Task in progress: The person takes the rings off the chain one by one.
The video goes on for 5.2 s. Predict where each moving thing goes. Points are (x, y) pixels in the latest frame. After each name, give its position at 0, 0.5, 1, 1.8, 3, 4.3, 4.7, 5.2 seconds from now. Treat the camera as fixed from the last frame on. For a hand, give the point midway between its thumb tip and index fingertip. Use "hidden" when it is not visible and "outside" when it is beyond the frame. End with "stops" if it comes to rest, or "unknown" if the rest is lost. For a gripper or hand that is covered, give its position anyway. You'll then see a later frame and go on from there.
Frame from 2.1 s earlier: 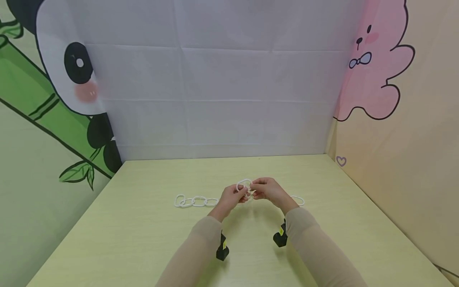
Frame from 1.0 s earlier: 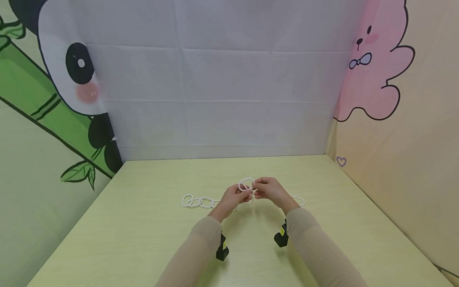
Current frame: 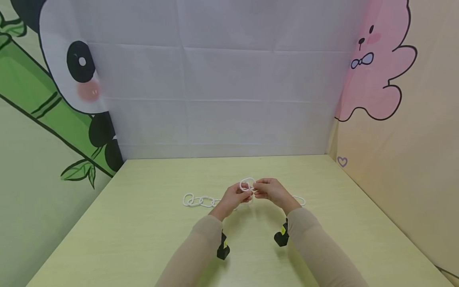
white plastic ring: (248, 184) (249, 184) (248, 185) (252, 175) (272, 162) (279, 183) (280, 187) (280, 190)
right hand: (247, 185) (247, 185) (247, 185) (251, 176) (271, 163) (278, 183) (278, 186) (278, 190)

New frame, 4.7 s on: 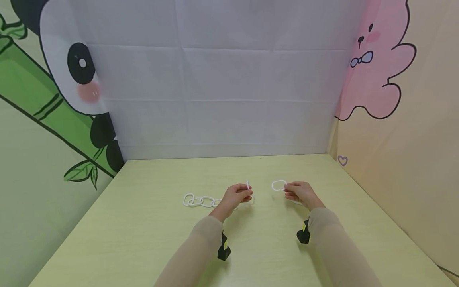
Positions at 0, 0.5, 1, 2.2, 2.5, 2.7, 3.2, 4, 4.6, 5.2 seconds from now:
white plastic ring: (280, 186) (280, 189) (281, 193) (282, 197) stops
right hand: (278, 185) (278, 189) (279, 192) (279, 197) (279, 198) (280, 197) (281, 197) (281, 177) (267, 168) (256, 170)

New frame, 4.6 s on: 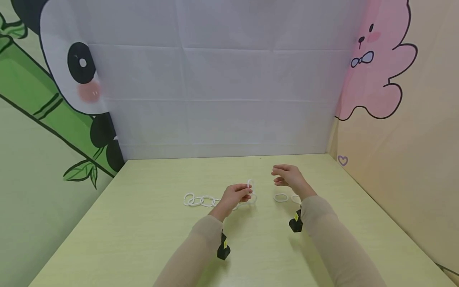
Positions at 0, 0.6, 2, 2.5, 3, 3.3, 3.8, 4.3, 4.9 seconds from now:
right hand: (267, 168) (256, 170) (246, 182) (247, 182) (249, 180) (251, 180) (251, 179) (251, 182) (251, 185)

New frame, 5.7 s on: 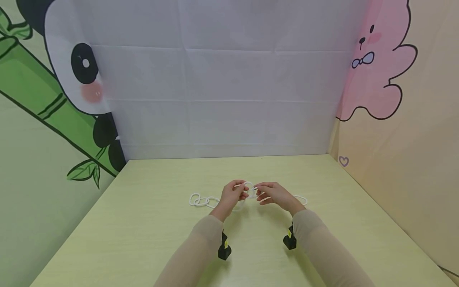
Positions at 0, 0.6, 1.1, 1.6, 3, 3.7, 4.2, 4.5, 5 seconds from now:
white plastic ring: (258, 192) (259, 193) (258, 193) (260, 192) (290, 176) (302, 182) (312, 188) (315, 192) (316, 198)
right hand: (249, 187) (248, 188) (249, 188) (251, 187) (288, 172) (301, 179) (309, 185) (312, 188) (312, 194)

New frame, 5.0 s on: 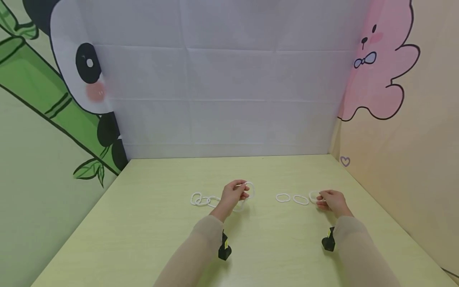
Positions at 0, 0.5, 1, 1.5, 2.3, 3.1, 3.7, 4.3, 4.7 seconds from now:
white plastic ring chain: (216, 201) (215, 200) (213, 202) (211, 204) (211, 204) (209, 204) (206, 205) stops
white plastic ring: (316, 197) (316, 202) (316, 204) (313, 210) (311, 211) (306, 213) stops
white plastic ring: (249, 191) (247, 190) (246, 192) (244, 193) (243, 194) stops
right hand: (313, 193) (313, 200) (316, 204) (313, 210) (311, 209) (302, 175) (280, 163) (262, 162) (250, 166)

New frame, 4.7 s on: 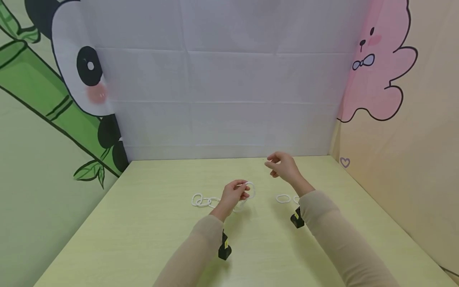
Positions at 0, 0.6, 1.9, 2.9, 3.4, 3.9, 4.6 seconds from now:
right hand: (260, 162) (250, 171) (246, 185) (248, 181) (249, 179) stops

